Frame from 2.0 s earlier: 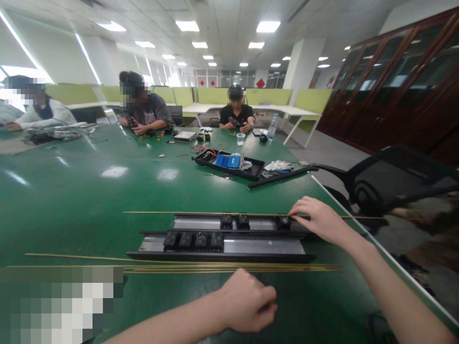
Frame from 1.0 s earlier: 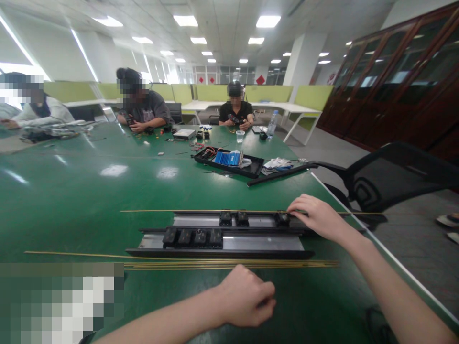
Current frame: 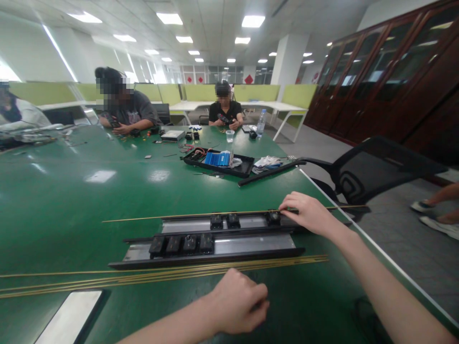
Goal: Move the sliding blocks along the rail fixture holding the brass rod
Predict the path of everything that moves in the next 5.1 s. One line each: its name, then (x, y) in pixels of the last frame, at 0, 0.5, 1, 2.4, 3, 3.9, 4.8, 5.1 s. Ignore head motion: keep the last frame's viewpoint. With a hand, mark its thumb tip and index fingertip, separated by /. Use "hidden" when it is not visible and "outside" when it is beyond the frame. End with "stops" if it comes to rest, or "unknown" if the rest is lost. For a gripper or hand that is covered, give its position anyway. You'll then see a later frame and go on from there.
right hand: (283, 211)/(282, 213) (282, 211)/(281, 214) (282, 210)/(281, 213) (286, 210)/(286, 212) (286, 210)/(286, 212) (291, 210)/(292, 212) (295, 209)/(295, 212) (296, 209)/(296, 212)

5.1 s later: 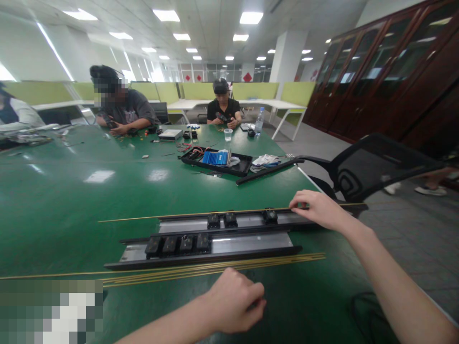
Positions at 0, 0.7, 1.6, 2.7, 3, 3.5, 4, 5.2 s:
right hand: (292, 208)/(292, 210) (295, 208)/(294, 210) (299, 208)/(298, 209) (305, 208)/(304, 209) (306, 208)/(304, 209) (309, 208)/(307, 208) (311, 208)/(308, 208) (318, 206)/(317, 206)

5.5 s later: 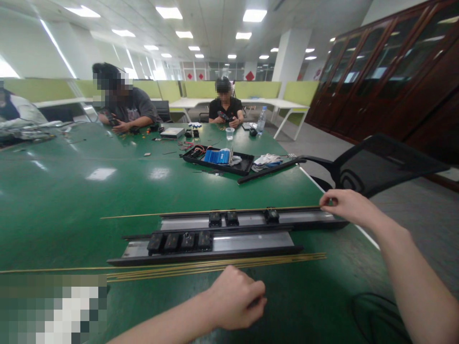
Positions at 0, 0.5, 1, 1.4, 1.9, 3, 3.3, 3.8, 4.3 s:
right hand: (323, 206)/(322, 206) (325, 206)/(325, 206) (329, 206)/(330, 206) (331, 206)/(332, 206) (334, 206)/(335, 206) (339, 206)/(342, 206) (340, 205)/(344, 206) (344, 205)/(348, 205) (348, 205)/(351, 205)

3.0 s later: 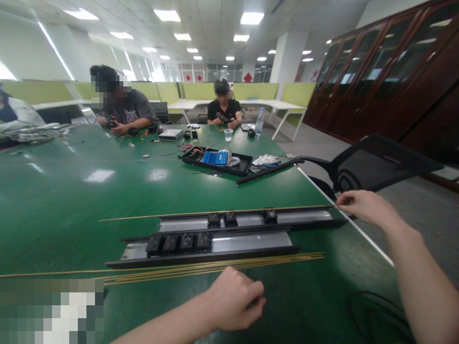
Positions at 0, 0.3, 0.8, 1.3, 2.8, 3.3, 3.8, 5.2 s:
right hand: (336, 205)/(340, 205) (337, 204)/(341, 205) (341, 204)/(345, 204) (345, 204)/(348, 204) (344, 198)/(358, 200) (347, 199)/(361, 200) (352, 197)/(369, 198) unknown

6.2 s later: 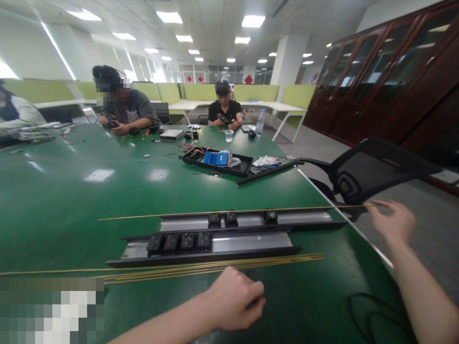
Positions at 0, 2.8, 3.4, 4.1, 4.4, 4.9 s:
right hand: (368, 201)/(372, 202) (378, 205)/(384, 193) (317, 197)/(315, 195) (291, 211)/(292, 210) (285, 211)/(286, 212) (277, 211)/(276, 212)

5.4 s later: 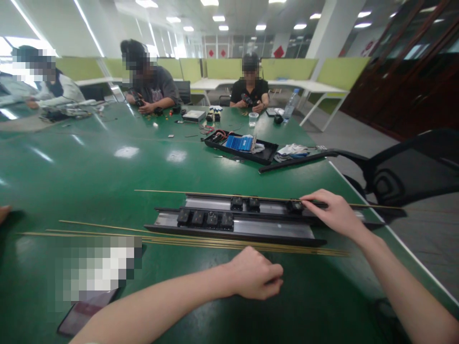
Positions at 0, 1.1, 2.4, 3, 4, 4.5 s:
right hand: (305, 202)/(301, 202) (309, 203)/(306, 203) (316, 204)/(315, 204) (322, 204)/(321, 204) (329, 205)/(330, 205) (333, 206)/(336, 205)

